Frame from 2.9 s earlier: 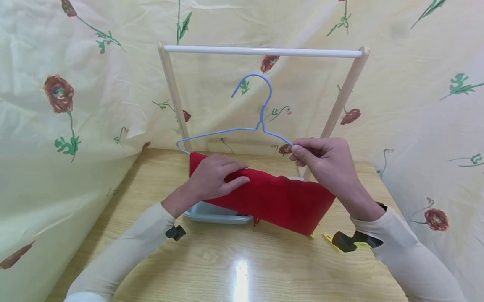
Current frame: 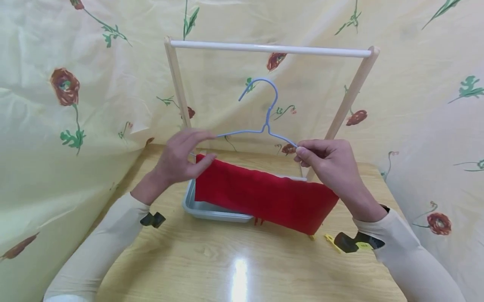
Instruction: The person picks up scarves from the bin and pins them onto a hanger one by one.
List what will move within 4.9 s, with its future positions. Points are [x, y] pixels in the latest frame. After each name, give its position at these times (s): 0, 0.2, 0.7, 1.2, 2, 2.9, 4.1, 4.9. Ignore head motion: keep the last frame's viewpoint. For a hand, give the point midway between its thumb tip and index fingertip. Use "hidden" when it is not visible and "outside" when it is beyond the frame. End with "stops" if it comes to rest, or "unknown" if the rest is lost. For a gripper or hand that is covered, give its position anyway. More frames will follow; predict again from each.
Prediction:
blue wire hanger: [267, 127] [265, 127] [261, 129] [261, 127] [259, 126] [256, 121] [248, 107] [245, 108]
red scarf: [265, 196] [263, 197] [262, 197] [262, 196] [260, 195] [258, 190] [250, 181] [248, 181]
left hand: [224, 148] [225, 137] [230, 141] [229, 140] [230, 139] [227, 135] [217, 122] [214, 123]
right hand: [303, 150] [300, 150] [298, 149] [297, 149] [296, 147] [309, 137] [354, 201] [346, 234]

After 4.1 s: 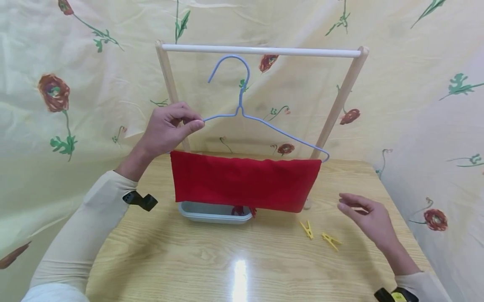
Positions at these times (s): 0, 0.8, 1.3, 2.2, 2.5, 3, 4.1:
yellow clothespin: [330, 241] [330, 241] [330, 241] [332, 239] [334, 234] [342, 224] [321, 188]
right hand: [349, 200] [342, 233] [339, 243] [343, 244] [345, 236] [351, 219] [336, 188]

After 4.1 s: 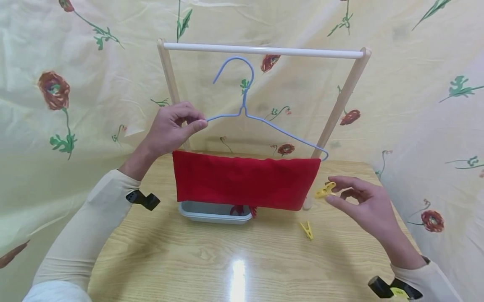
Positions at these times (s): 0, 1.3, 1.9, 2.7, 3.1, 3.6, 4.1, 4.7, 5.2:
blue wire hanger: [244, 109] [246, 102] [249, 99] [255, 98] [256, 98] [257, 98] [254, 99] [257, 106] [251, 107]
yellow clothespin: [326, 190] [239, 148] [214, 135] [194, 143] [185, 145] [181, 149] [177, 154] [177, 155] [173, 154]
left hand: [214, 125] [215, 119] [217, 116] [222, 116] [223, 117] [223, 115] [221, 118] [223, 121] [219, 122]
right hand: [337, 189] [251, 143] [224, 130] [204, 127] [200, 126] [192, 125] [187, 134] [185, 137] [192, 139]

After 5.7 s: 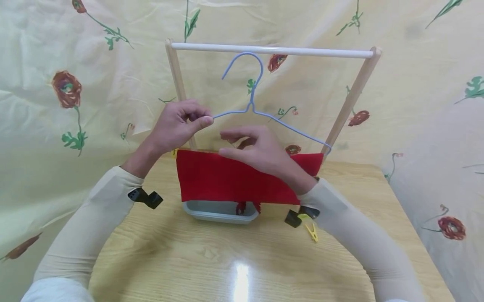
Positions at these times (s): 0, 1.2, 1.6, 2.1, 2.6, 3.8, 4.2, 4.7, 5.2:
yellow clothespin: [312, 232] [312, 232] [312, 232] [314, 234] [315, 231] [316, 222] [323, 216] [333, 202] [343, 186]
right hand: [229, 143] [335, 198] [324, 215] [319, 224] [318, 223] [319, 221] [328, 216] [344, 203] [356, 190]

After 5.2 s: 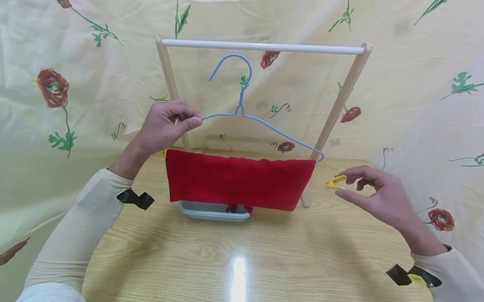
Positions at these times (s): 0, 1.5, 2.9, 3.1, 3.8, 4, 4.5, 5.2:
blue wire hanger: [240, 108] [246, 111] [245, 113] [245, 113] [243, 116] stops
yellow clothespin: [335, 182] [323, 164] [321, 161] [320, 162] [318, 163] [318, 163] [318, 164] [317, 170]
right hand: [348, 185] [337, 162] [333, 163] [333, 163] [340, 149] [334, 143] [306, 138] [286, 144]

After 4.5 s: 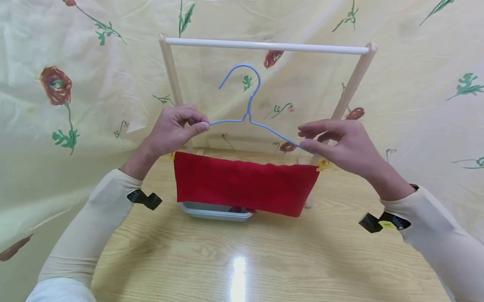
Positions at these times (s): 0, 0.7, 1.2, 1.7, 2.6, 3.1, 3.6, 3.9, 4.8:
blue wire hanger: [248, 116] [249, 117] [250, 119] [255, 117] [267, 112] [279, 108] [296, 99] [302, 94] [308, 60]
red scarf: [244, 185] [245, 186] [247, 186] [250, 184] [261, 183] [270, 181] [283, 177] [291, 176] [297, 151]
yellow clothespin: [172, 155] [174, 155] [175, 155] [180, 156] [191, 149] [199, 145] [211, 138] [217, 135] [230, 99]
yellow clothespin: [322, 164] [321, 170] [324, 170] [325, 168] [340, 166] [348, 164] [366, 161] [377, 158] [382, 137]
left hand: [216, 127] [217, 128] [219, 130] [224, 130] [199, 104] [178, 106] [193, 118] [196, 122] [195, 124]
right hand: [309, 138] [289, 144] [289, 145] [293, 142] [305, 134] [319, 130] [337, 124] [344, 118] [345, 90]

